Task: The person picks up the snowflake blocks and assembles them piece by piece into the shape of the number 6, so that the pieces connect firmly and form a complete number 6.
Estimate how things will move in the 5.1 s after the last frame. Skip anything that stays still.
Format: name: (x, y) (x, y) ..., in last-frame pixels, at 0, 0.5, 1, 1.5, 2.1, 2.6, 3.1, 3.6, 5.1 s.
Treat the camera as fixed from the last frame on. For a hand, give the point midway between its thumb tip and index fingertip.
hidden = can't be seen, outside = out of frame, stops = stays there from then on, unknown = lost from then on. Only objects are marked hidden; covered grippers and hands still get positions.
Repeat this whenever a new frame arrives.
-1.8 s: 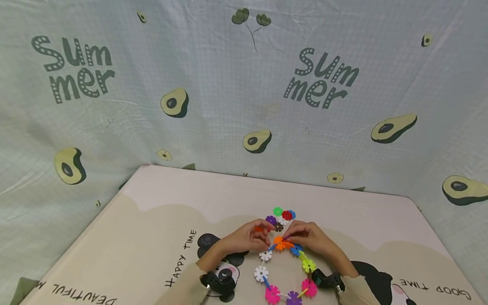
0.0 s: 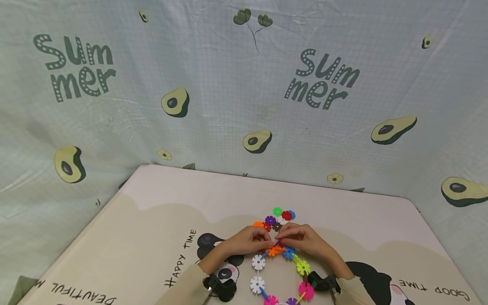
brown snowflake block: (277, 226) (277, 226) (277, 227) (281, 228) (284, 231) (284, 231) (283, 236) stops
right hand: (277, 240) (279, 231) (275, 227) (275, 229) (280, 233) stops

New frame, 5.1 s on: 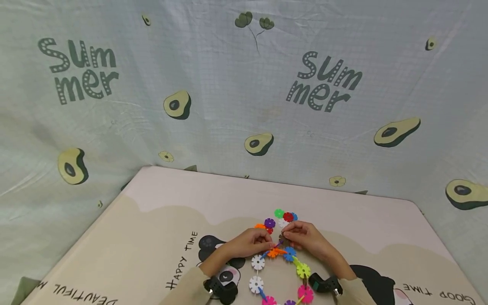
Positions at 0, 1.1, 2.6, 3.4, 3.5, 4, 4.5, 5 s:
red snowflake block: (287, 217) (286, 218) (292, 232) (291, 240) (292, 240) (292, 240) (287, 242) (286, 244)
right hand: (281, 233) (285, 218) (289, 231) (291, 240) (291, 240) (289, 242) (287, 243) (284, 246)

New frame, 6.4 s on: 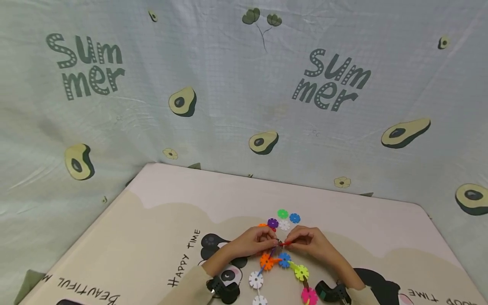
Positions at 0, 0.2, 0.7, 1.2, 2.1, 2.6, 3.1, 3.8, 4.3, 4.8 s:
brown snowflake block: (278, 244) (278, 244) (278, 244) (277, 244) (277, 243) (277, 242) (276, 242) (272, 251) (266, 253) (264, 254)
red snowflake block: (286, 244) (285, 245) (284, 244) (284, 244) (284, 241) (284, 240) (283, 241) (279, 244) (272, 247) (270, 248)
white snowflake block: (284, 225) (284, 225) (283, 225) (284, 232) (293, 234) (293, 236) (291, 238) (286, 242) (279, 243) (278, 243)
right hand: (284, 244) (286, 240) (281, 225) (283, 231) (289, 229) (290, 232) (287, 234) (283, 237) (279, 238) (279, 230)

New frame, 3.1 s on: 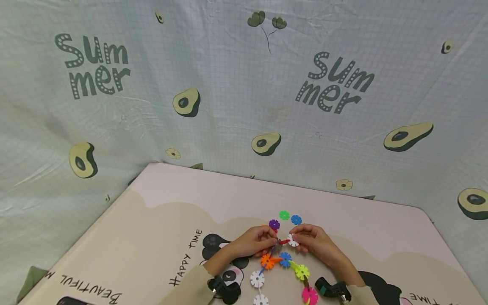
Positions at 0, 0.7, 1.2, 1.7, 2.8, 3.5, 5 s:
brown snowflake block: (278, 243) (273, 252) (267, 254) stops
red snowflake block: (284, 242) (281, 245) (274, 248) stops
white snowflake block: (293, 240) (288, 243) (281, 244) stops
blue snowflake block: (296, 219) (296, 219) (296, 219) (296, 219) (297, 219) (296, 226) (288, 244)
right hand: (288, 236) (285, 238) (280, 239) (281, 231) (293, 220) (295, 224) (288, 245)

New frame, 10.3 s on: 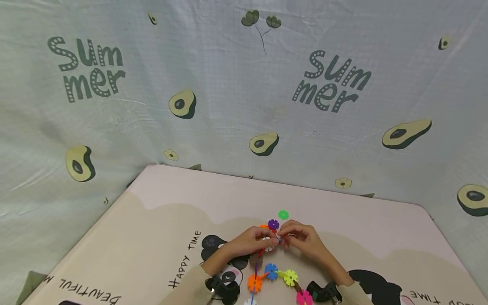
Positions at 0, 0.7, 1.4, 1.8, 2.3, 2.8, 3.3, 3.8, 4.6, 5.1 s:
multicolored snowflake block assembly: (273, 280) (270, 280) (269, 279) (269, 279) (268, 276) (267, 273) stops
purple snowflake block: (273, 224) (273, 224) (279, 227) (284, 229) (282, 236) (281, 234) (280, 235) stops
right hand: (279, 236) (272, 228) (271, 227) (277, 230) (278, 232) (278, 229) (277, 232) stops

